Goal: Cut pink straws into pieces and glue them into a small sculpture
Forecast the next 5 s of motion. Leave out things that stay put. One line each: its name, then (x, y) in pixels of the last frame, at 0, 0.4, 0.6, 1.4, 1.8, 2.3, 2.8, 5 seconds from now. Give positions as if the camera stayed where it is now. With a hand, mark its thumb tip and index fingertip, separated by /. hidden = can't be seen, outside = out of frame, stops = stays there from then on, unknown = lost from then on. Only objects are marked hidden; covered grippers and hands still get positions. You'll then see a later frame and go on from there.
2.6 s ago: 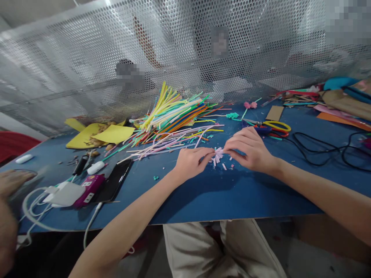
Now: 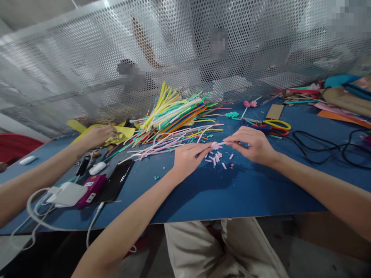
small pink straw sculpture with stem: (218, 145) (219, 144) (219, 144) (220, 144) (220, 144) (220, 144) (220, 145) (222, 137)
right hand: (229, 145)/(224, 143) (223, 147)/(222, 148) (223, 147)/(221, 148) (223, 149)/(223, 149) (224, 151)/(222, 149) (223, 151)/(220, 149) (223, 150)/(220, 149) (231, 138)/(231, 140)

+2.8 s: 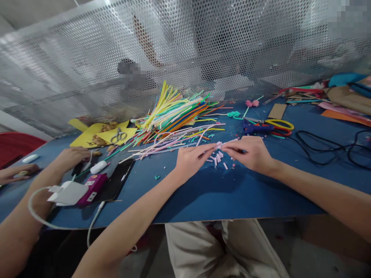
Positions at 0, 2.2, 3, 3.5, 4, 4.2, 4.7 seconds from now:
small pink straw sculpture with stem: (221, 145) (223, 137) (223, 137) (223, 138) (220, 144) (221, 145) (222, 147)
right hand: (224, 150)/(221, 149) (233, 138)/(233, 140) (233, 137)/(233, 139) (233, 137)/(233, 139) (229, 143)/(232, 147) (229, 144)/(231, 146) (226, 150)/(225, 148)

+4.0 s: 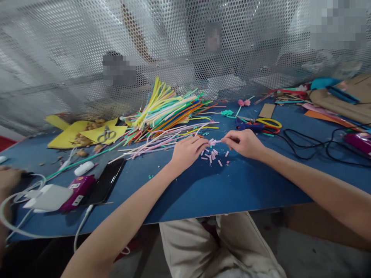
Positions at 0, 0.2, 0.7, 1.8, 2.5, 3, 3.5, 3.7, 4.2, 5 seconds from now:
right hand: (223, 141)/(226, 145) (223, 142)/(225, 144) (220, 148)/(219, 146) (219, 144)/(221, 144) (219, 145)/(221, 146) (222, 146)/(222, 141) (223, 142)/(224, 144) (223, 143)/(223, 144) (222, 145)/(222, 145) (263, 126)/(262, 123)

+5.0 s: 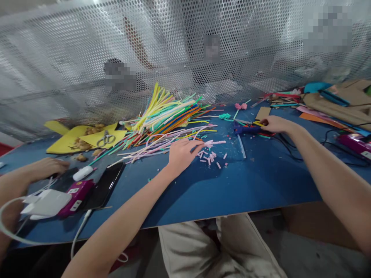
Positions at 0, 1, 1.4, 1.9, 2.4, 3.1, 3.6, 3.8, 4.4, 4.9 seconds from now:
small pink straw sculpture with stem: (212, 144) (212, 146) (210, 146) (213, 154) (214, 152) (205, 139) (212, 157) (212, 161) (215, 167) (215, 166)
scissors with red and yellow handles: (259, 125) (253, 116) (236, 138) (232, 146) (235, 139) (228, 141) (230, 145) (230, 149) (228, 156) (230, 154)
left hand: (204, 146)/(202, 145) (202, 147)/(205, 144) (201, 148)/(205, 143) (203, 152)/(209, 148) (203, 153)/(210, 148) (193, 146)/(197, 145) (198, 154)/(202, 149) (200, 157)/(201, 152) (202, 162)/(204, 154) (204, 163)/(205, 156)
right hand: (260, 128)/(259, 126) (244, 129)/(255, 122) (233, 151)/(243, 137) (231, 157)/(240, 145) (232, 153)/(239, 144) (219, 150)/(230, 145) (229, 160)/(233, 147) (230, 161)/(234, 147) (229, 163)/(234, 151) (232, 156)/(235, 150)

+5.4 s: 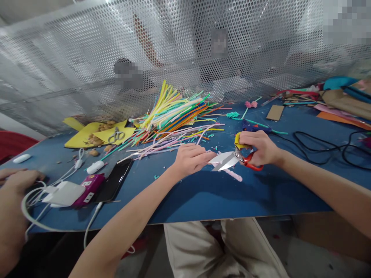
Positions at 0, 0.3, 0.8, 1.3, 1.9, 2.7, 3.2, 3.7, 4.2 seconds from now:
small pink straw sculpture with stem: (224, 168) (225, 169) (226, 169) (226, 171) (226, 171) (226, 155) stops
scissors with red and yellow handles: (238, 155) (238, 154) (238, 156) (238, 155) (238, 155) (257, 108) (264, 116) (267, 118) (272, 122)
left hand: (209, 161)/(215, 156) (211, 165)/(214, 157) (211, 165)/(213, 157) (213, 166)/(212, 161) (212, 167)/(210, 162) (212, 154)/(217, 151) (213, 152)/(217, 148) (214, 151)/(215, 148) (212, 153)/(220, 150)
right hand: (240, 156)/(244, 152) (240, 156)/(244, 151) (241, 155)/(243, 153) (240, 154)/(245, 153) (240, 155)/(243, 154) (252, 119)/(260, 115) (255, 121)/(273, 113) unknown

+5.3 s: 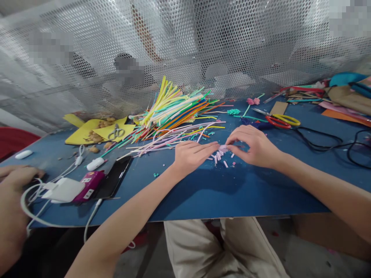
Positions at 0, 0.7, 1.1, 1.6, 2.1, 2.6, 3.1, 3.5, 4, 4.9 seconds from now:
right hand: (229, 148)/(229, 146) (228, 148)/(229, 142) (226, 150)/(223, 148) (227, 146)/(230, 147) (226, 147)/(228, 145) (227, 145)/(231, 147) (227, 145)/(231, 147) (235, 139)/(233, 134) (230, 143)/(228, 143) (234, 140)/(232, 141)

